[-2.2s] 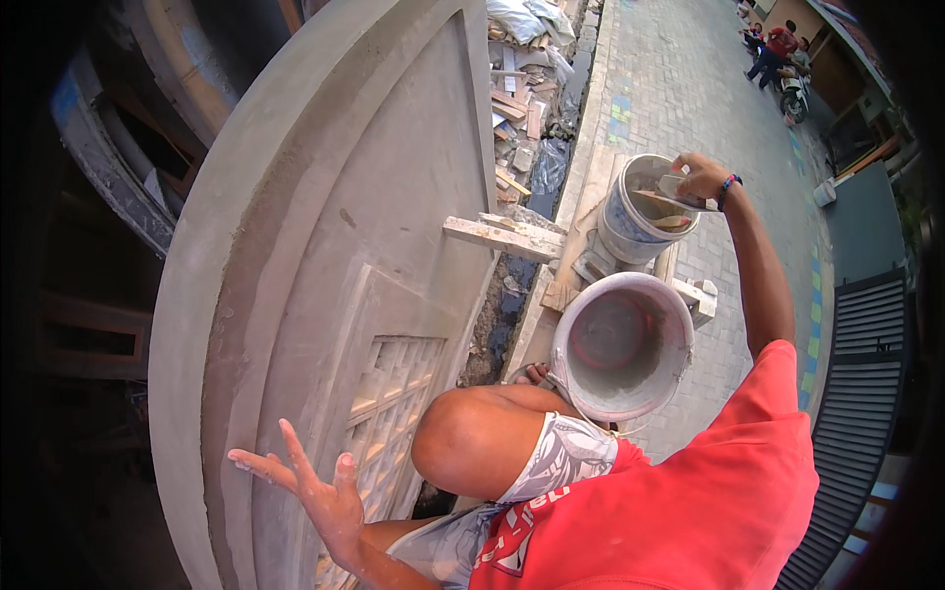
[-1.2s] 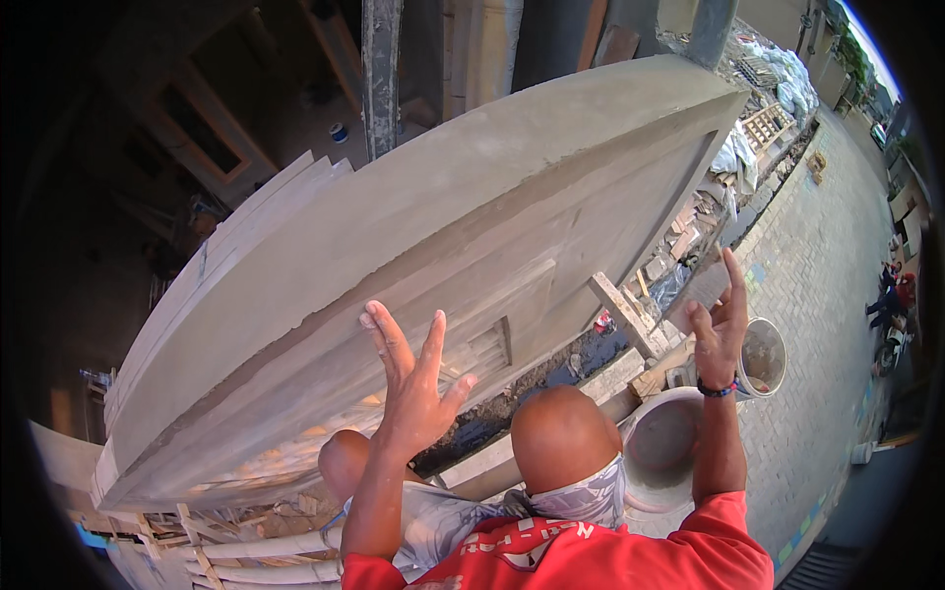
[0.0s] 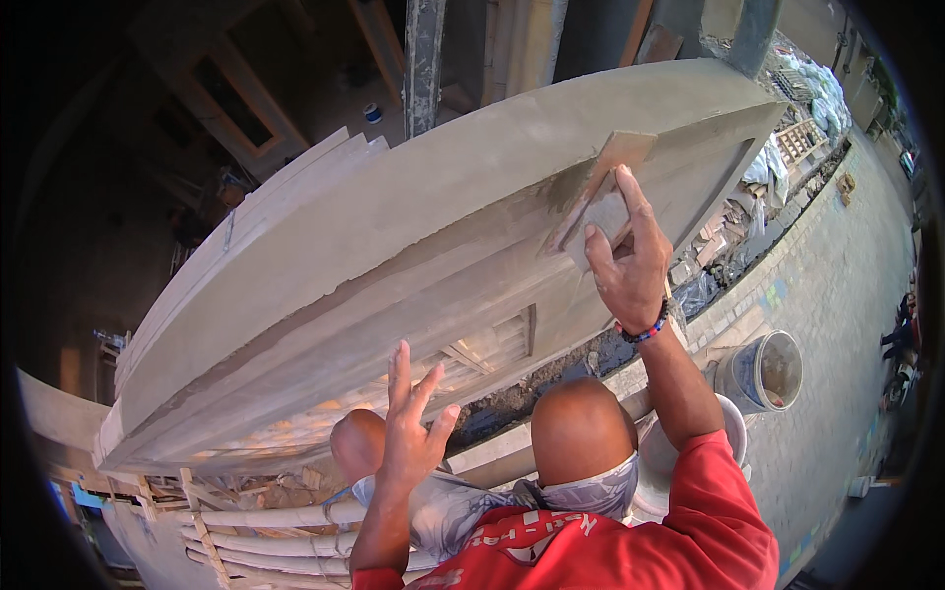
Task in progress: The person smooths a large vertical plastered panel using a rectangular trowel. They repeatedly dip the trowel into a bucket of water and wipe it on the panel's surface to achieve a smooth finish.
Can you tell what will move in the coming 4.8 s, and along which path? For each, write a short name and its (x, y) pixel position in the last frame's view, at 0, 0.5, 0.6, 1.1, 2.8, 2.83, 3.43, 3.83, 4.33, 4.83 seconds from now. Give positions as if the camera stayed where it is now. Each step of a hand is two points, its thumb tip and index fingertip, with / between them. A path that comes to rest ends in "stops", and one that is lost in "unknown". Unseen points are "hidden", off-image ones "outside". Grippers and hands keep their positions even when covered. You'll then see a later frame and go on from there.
rectangular wooden trowel: (600, 196) (717, 193) (702, 170) (641, 151) (554, 246) (556, 256) (731, 168) (633, 160) (724, 137) (606, 237)
left hand: (454, 409)/(442, 368) (446, 415)/(432, 376) (448, 413)/(435, 375) (441, 409)/(431, 375) (466, 379)/(476, 342) (467, 376)/(477, 340) (482, 326)/(502, 291) (470, 329)/(491, 297) (464, 330)/(484, 301) (468, 330)/(489, 304)
right hand: (587, 238)/(612, 175) (720, 224)/(734, 163) (727, 177)/(716, 125) (665, 137)/(648, 107) (571, 264)/(584, 214) (569, 277)/(580, 228) (760, 170)/(760, 122) (656, 152)/(639, 118) (731, 157)/(742, 110) (620, 253)/(627, 204)

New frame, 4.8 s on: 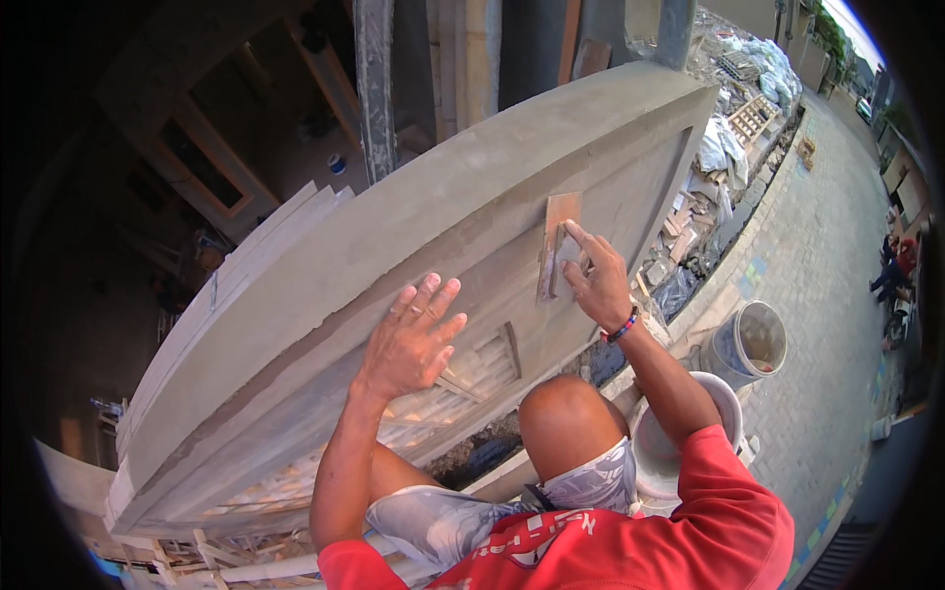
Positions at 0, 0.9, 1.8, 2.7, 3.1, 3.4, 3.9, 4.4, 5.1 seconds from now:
rectangular wooden trowel: (558, 246) (578, 166) (658, 129) (613, 171) (588, 221) (551, 244) (561, 240) (599, 181) (534, 264)
right hand: (573, 258)/(572, 212) (602, 157)/(575, 123) (662, 143)/(670, 108) (616, 186)/(628, 148) (595, 224)/(604, 187) (567, 260)/(568, 219) (573, 256)/(574, 214) (603, 198)/(616, 155) (545, 287)/(542, 244)

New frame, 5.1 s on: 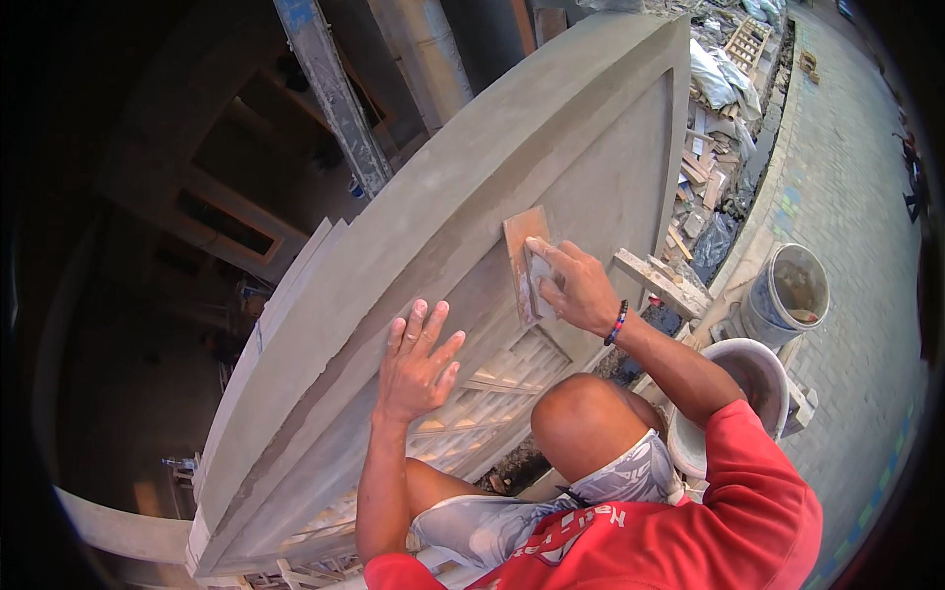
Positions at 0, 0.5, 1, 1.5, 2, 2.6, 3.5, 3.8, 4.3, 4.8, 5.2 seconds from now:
rectangular wooden trowel: (529, 263) (528, 234) (615, 181) (534, 156) (662, 14) (596, 161) (604, 155) (635, 94) (609, 99) (595, 117) (620, 102)
right hand: (545, 284)/(532, 240) (543, 252)/(537, 201) (642, 197)/(635, 135) (543, 136)/(514, 120) (676, 13)/outside (613, 149)/(618, 123) (615, 150)/(616, 122) (643, 106)/(638, 65) (621, 118)/(614, 70) (612, 133)/(605, 88) (637, 116)/(632, 74)

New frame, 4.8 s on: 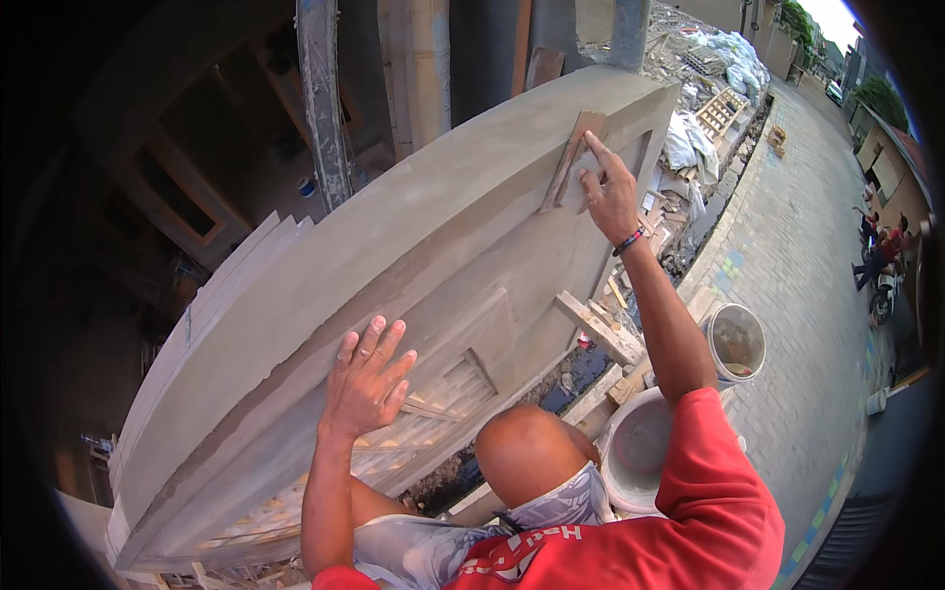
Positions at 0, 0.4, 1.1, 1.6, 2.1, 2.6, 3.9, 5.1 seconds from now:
rectangular wooden trowel: (573, 164) (598, 154) (596, 183) (669, 146) (630, 140) (664, 104) (662, 102) (634, 142)
right hand: (585, 182)/(589, 139) (611, 169)/(616, 130) (608, 192)/(612, 153) (683, 147)/(673, 117) (639, 122)/(616, 106) (678, 103)/(674, 71) (676, 94)/(654, 83) (647, 131)/(648, 108)

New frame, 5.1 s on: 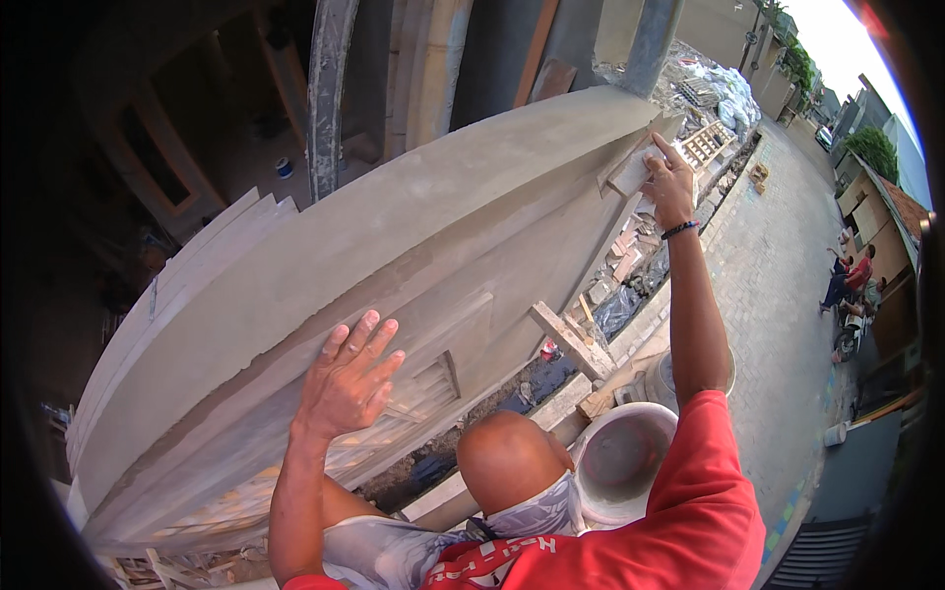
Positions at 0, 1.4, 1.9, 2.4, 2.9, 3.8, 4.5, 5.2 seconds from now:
rectangular wooden trowel: (632, 167) (589, 154) (588, 171) (568, 193) (602, 171) (534, 221) (442, 271) (512, 212)
left hand: (383, 384)/(396, 360) (373, 386)/(383, 361) (365, 384)/(370, 359) (365, 380)/(373, 356) (367, 380)/(377, 357) (373, 384)/(385, 359) (368, 442)/(376, 424) (396, 457)/(405, 439)
right hand: (646, 158)/(650, 136) (608, 153)/(615, 136) (603, 171)/(609, 148) (578, 198)/(584, 171) (620, 165)/(618, 149) (538, 234)/(545, 199) (454, 294)/(449, 252) (514, 239)/(526, 196)

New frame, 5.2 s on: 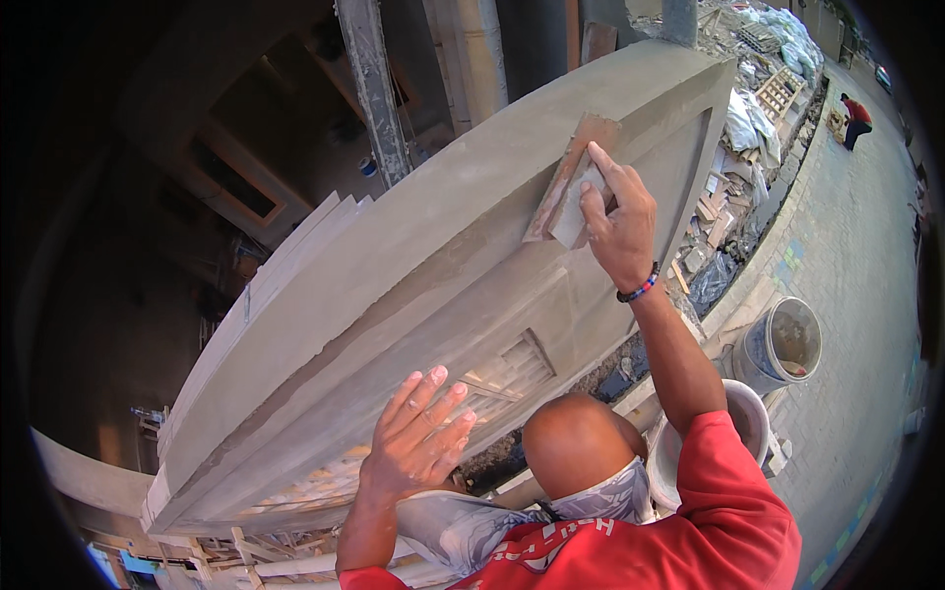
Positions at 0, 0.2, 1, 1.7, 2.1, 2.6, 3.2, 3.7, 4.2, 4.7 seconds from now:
rectangular wooden trowel: (573, 184) (535, 286) (593, 171) (634, 234) (646, 228) (724, 110) (664, 99) (633, 128) (655, 224) (786, 370)
left hand: (464, 434)/(471, 417) (456, 424)/(468, 408) (564, 94)/(544, 57) (606, 98)/(589, 69) (606, 115)/(590, 80) (604, 126)/(591, 91) (585, 106)/(573, 76) (582, 113)/(572, 80) (585, 114)/(573, 81) (580, 105)/(576, 84)
right hand: (579, 212)/(584, 167) (554, 280)/(548, 240) (604, 187)/(606, 151) (653, 228)/(654, 193) (675, 206)/(667, 185) (737, 120)/(740, 89) (699, 121)/(692, 86) (680, 148)/(669, 105) (705, 263)/(704, 207) (799, 368)/(801, 362)

